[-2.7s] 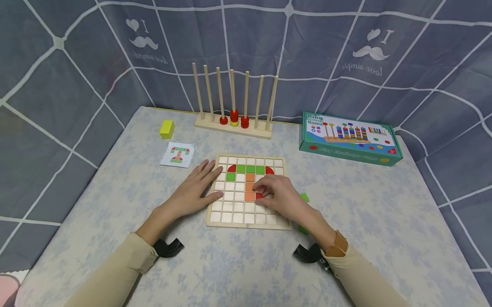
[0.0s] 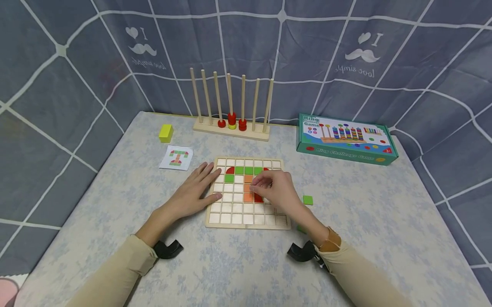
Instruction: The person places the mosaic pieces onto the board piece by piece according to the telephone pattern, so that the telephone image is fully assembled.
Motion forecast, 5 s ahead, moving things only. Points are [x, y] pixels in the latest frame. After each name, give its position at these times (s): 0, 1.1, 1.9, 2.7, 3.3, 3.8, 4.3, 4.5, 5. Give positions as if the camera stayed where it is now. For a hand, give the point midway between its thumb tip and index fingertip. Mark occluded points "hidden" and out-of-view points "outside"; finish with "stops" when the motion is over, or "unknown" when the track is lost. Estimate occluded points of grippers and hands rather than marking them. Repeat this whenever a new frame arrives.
red quarter-circle tile: [254, 182] [239, 197] stops
green square tile: [307, 200] [307, 200] [307, 200] [308, 198] [268, 203] [258, 207] stops
right hand: [249, 188] [233, 199] [285, 193] [301, 199] [261, 206] [251, 209] [274, 204] [286, 206] [297, 210]

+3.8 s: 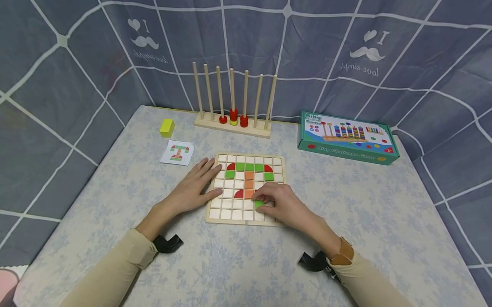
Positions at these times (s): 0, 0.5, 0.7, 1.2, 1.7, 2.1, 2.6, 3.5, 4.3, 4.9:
green square tile: hidden hidden hidden [300, 207] [290, 203] [265, 203] [249, 203] stops
right hand: [252, 206] [274, 202] [286, 203] [298, 208] [287, 206] [262, 207] [244, 206] [245, 209] [263, 205] [296, 227]

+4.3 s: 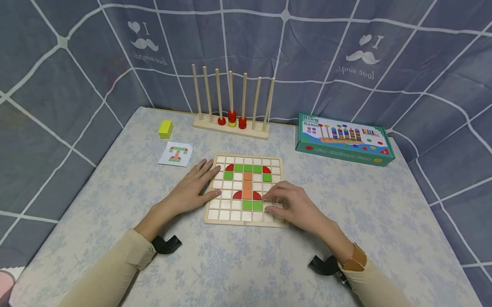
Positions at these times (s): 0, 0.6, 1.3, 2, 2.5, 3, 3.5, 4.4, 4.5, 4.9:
green square tile: hidden [301, 224] [268, 207] [236, 204] stops
right hand: [262, 206] [294, 227] [261, 212] [229, 207] [236, 206] [254, 200] [259, 191] [249, 193] [247, 192] [246, 185]

